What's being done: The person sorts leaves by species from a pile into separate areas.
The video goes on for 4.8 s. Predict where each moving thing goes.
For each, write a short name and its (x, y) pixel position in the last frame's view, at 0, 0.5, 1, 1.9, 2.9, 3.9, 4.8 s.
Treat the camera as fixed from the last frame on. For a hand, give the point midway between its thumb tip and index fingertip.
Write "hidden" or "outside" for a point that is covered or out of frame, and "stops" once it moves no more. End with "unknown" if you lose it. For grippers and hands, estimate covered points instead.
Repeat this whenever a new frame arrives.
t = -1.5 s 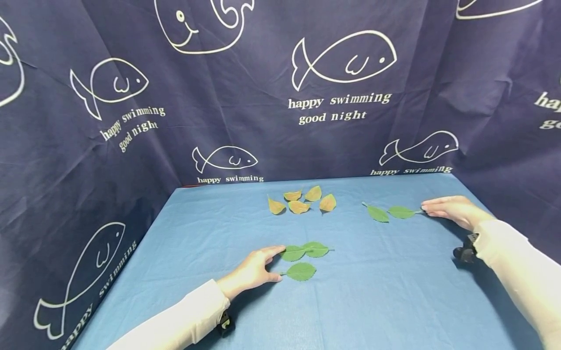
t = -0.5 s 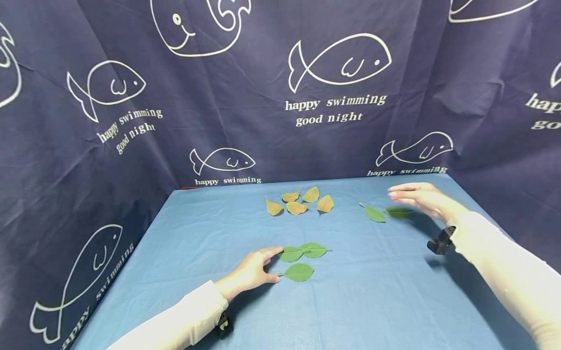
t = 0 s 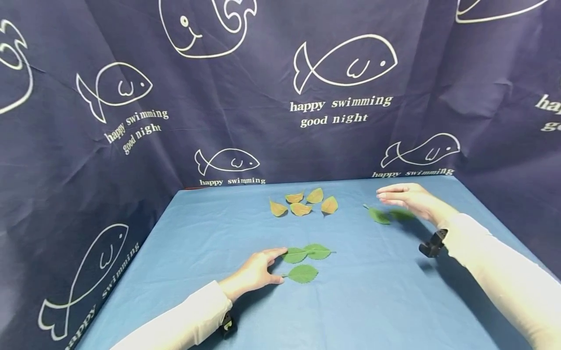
rounded green leaf: (317, 252) (317, 252) (317, 252) (317, 252) (317, 252) (317, 252) (330, 245)
right hand: (386, 194) (372, 197) (358, 201) (342, 216) (334, 240) (338, 250) (350, 239)

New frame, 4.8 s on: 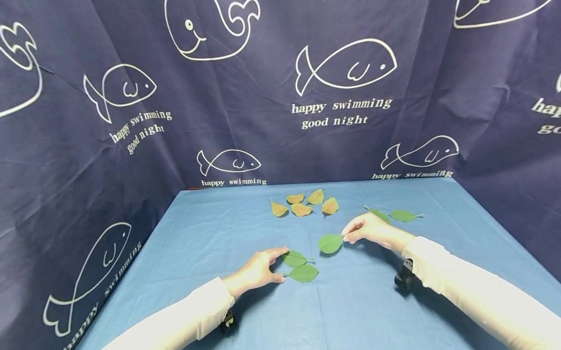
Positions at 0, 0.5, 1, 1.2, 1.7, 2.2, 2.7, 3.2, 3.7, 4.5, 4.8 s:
rounded green leaf: (330, 244) (345, 241) (356, 234) (360, 231) stops
right hand: (350, 239) (364, 238) (377, 233) (381, 230) (382, 230) (382, 228) (368, 225) (341, 232) (323, 247) (315, 264) (315, 266)

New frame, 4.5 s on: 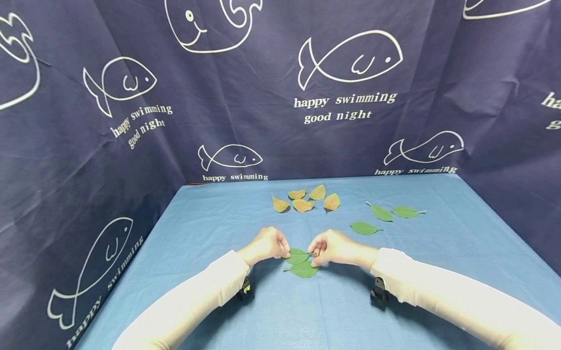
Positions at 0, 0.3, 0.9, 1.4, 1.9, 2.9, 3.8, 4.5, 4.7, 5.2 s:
oval green leaf: (297, 257) (297, 256) (298, 258) (296, 258) (287, 251) (299, 237) (327, 220) (363, 220) (377, 218) (394, 226)
broad green leaf: (304, 269) (304, 269) (304, 271) (305, 271) (305, 270) (312, 262) (370, 223) (405, 213) (412, 214) (425, 219)
left hand: (294, 256) (295, 255) (296, 257) (294, 256) (284, 249) (296, 236) (323, 220) (359, 222) (370, 223) (392, 227)
right hand: (317, 261) (317, 262) (317, 265) (318, 266) (318, 267) (328, 261) (387, 228) (423, 221) (430, 223) (441, 227)

